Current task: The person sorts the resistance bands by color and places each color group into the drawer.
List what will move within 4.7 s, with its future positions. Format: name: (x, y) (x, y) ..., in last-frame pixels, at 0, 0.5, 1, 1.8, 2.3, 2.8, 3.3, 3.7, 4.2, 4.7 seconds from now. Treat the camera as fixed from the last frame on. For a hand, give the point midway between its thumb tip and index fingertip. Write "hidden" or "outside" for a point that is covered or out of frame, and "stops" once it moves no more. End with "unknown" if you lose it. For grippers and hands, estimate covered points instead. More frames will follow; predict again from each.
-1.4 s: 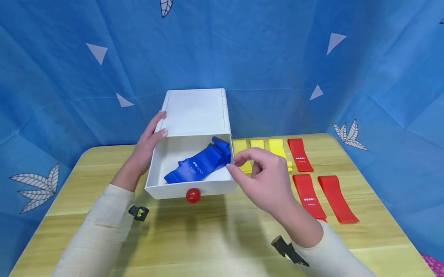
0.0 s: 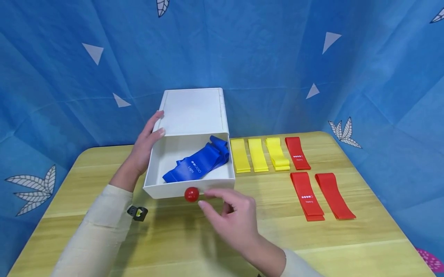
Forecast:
white drawer with red knob: (191, 174) (191, 174) (191, 173) (191, 165) (191, 156) (191, 149) (191, 145) stops
right hand: (203, 197) (195, 197) (193, 196) (194, 184) (193, 171) (193, 158) (194, 150) (194, 148) (199, 158) (196, 165)

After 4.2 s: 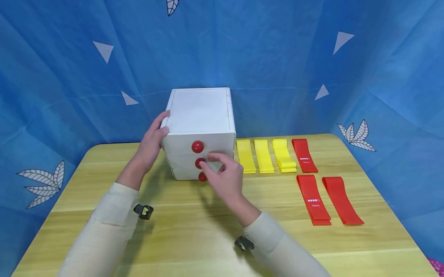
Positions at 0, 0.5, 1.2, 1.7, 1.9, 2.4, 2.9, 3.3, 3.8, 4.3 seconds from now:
white drawer with red knob: (198, 161) (198, 161) (201, 160) (200, 163) (199, 164) (199, 168) (199, 172) (199, 176) (199, 182) (199, 185)
right hand: (205, 158) (201, 165) (201, 163) (201, 167) (201, 171) (201, 179) (202, 187) (201, 194) (203, 204) (202, 210)

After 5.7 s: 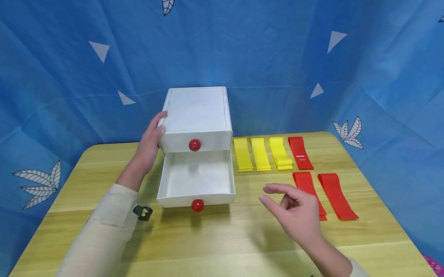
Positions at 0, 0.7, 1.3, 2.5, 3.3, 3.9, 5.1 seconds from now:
right hand: (264, 192) (290, 175) (300, 171) (308, 172) (306, 176) (311, 177) (312, 169)

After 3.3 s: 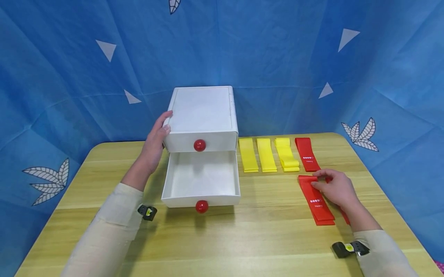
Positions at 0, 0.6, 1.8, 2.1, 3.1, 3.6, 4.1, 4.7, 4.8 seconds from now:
red resistance band with white print: (315, 200) (316, 200) (304, 184) (298, 176) (248, 145) (218, 150) (193, 169) (173, 179) (179, 176)
right hand: (313, 179) (318, 180) (320, 171) (314, 166) (269, 134) (232, 137) (203, 158) (184, 165) (188, 163)

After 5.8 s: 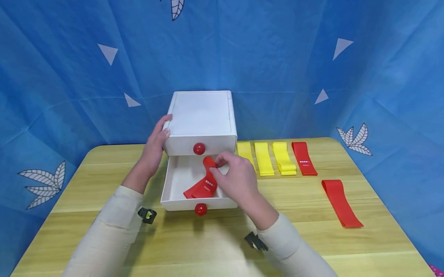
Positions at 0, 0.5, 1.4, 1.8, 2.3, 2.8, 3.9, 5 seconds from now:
plain red resistance band: (341, 204) (341, 204) (341, 204) (341, 204) (341, 204) (341, 204) (343, 204) (336, 196)
right hand: (215, 166) (232, 163) (272, 166) (293, 164) (320, 161) (327, 165) (334, 182) (337, 177)

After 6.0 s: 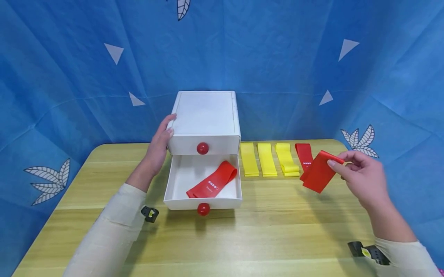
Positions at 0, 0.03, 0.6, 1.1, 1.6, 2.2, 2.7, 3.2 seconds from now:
plain red resistance band: (321, 172) (319, 171) (293, 157) (263, 149) (231, 159) (195, 177) (185, 183) (199, 180)
right hand: (333, 160) (332, 159) (306, 145) (275, 136) (238, 147) (199, 163) (190, 171) (202, 165)

